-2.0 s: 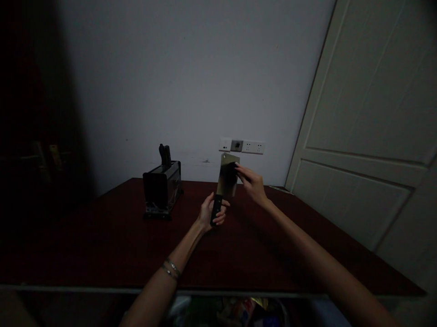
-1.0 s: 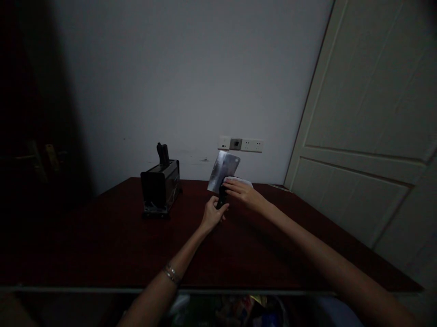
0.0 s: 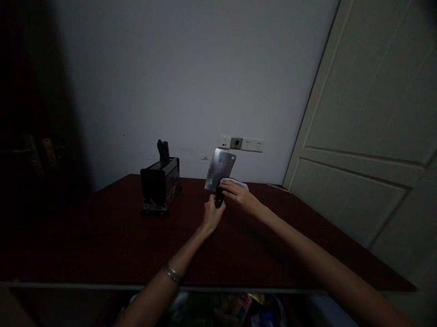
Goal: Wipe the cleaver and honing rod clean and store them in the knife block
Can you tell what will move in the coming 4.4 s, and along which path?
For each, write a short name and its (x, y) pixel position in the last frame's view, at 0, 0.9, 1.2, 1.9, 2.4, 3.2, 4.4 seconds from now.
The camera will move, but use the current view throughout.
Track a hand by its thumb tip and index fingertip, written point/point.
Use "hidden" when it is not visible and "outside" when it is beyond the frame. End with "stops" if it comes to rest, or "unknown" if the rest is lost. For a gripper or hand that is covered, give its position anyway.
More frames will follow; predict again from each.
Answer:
cleaver with hole in blade: (219, 177) (219, 177) (220, 177) (220, 178) (218, 174) (233, 166) (203, 148)
black and white wiping cloth: (230, 185) (233, 185) (228, 189) (237, 204) (244, 218) stops
left hand: (224, 202)/(221, 200) (223, 200)/(221, 199) (223, 203)/(221, 200) (224, 201)/(222, 202) (226, 191)/(223, 194) unknown
right hand: (226, 198)/(219, 195) (240, 198)/(231, 191) (227, 200)/(219, 196) (243, 212)/(233, 206) (238, 207)/(235, 195) (233, 184)/(224, 178) (217, 134)/(216, 130)

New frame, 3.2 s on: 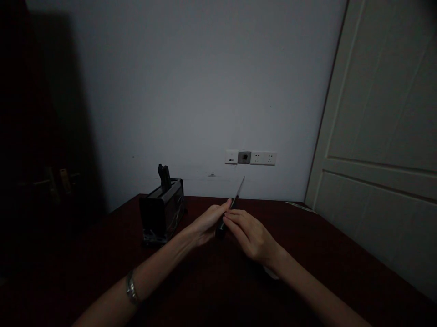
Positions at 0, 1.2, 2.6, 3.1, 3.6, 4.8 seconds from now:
cleaver with hole in blade: (233, 204) (196, 183) (147, 160) (148, 163) (149, 164) (155, 176)
right hand: (232, 229)/(222, 221) (212, 165)/(212, 158) (205, 241)/(205, 236) stops

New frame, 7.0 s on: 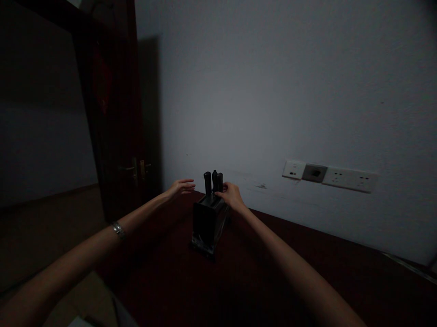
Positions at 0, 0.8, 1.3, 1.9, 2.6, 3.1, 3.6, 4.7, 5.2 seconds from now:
plain steel cleaver with dark handle: (220, 185) (220, 178) (223, 163) (259, 156) (306, 242) (307, 261) (302, 263) (287, 257) (298, 263)
black and white wiping cloth: (334, 324) (334, 324) (334, 324) (334, 324) (334, 324) (334, 324) (334, 324) (319, 302) (345, 244)
left hand: (193, 185)/(195, 181) (173, 171)/(175, 167) (164, 163)/(166, 159) (207, 175)/(213, 172) (287, 240)/(308, 260) (304, 259)/(310, 274) (300, 264)/(302, 281) (274, 261)/(283, 277) (279, 268)/(283, 285)
right hand: (216, 193)/(219, 189) (218, 168)/(222, 164) (222, 148)/(227, 146) (254, 147)/(260, 138) (309, 258)/(294, 244) (306, 292)/(292, 283) (307, 313)/(291, 281) outside/(323, 318) (369, 269)/(366, 250)

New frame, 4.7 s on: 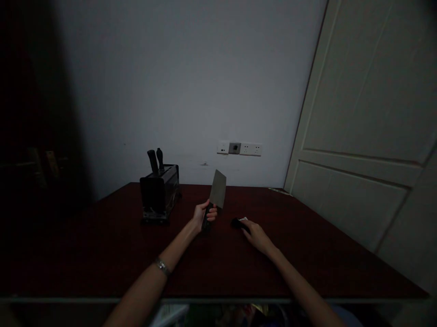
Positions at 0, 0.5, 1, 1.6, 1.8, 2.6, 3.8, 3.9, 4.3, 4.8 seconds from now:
black and white wiping cloth: (240, 223) (246, 182) (216, 179) (215, 176) (219, 169) (220, 172) (224, 174) (214, 185) (218, 184) (221, 187)
right hand: (243, 230)/(237, 222) (248, 181)/(248, 175) (217, 189)/(214, 180) (218, 180)/(213, 176) (220, 174)/(215, 170) (221, 177)/(217, 173) (225, 181)/(221, 176) (219, 189)/(214, 184) (223, 187)/(218, 182) (225, 192)/(219, 187)

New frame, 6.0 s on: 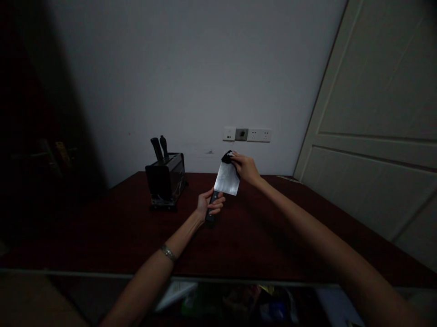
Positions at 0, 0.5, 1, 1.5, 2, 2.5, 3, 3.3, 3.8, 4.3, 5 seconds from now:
black and white wiping cloth: (229, 159) (230, 163) (230, 168) (228, 172) (218, 185) (224, 174) (230, 160) (220, 176) (223, 170) (223, 178) (234, 164)
right hand: (232, 162)/(225, 159) (233, 169)/(227, 166) (235, 175)/(228, 171) (232, 180)/(224, 176) (229, 189)/(217, 185) (229, 177)/(221, 175) (233, 166)/(226, 162) (226, 179)/(219, 175) (228, 173)/(221, 170) (231, 182)/(222, 178) (241, 169)/(233, 165)

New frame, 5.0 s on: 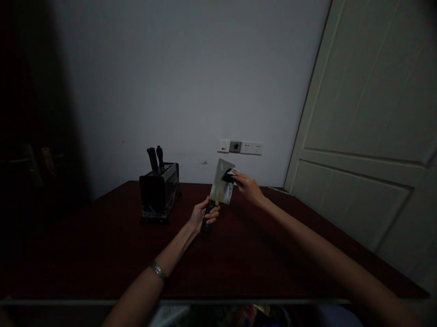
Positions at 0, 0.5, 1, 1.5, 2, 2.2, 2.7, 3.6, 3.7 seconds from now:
black and white wiping cloth: (230, 176) (226, 176) (224, 181) (228, 171) (215, 167) (222, 165) (228, 168) (229, 177) (218, 193)
right hand: (236, 181)/(229, 177) (232, 183)/(224, 177) (231, 188)/(222, 183) (231, 177)/(225, 172) (221, 172)/(216, 166) (224, 170)/(219, 164) (231, 175)/(224, 170) (233, 185)/(226, 180) (227, 196)/(218, 191)

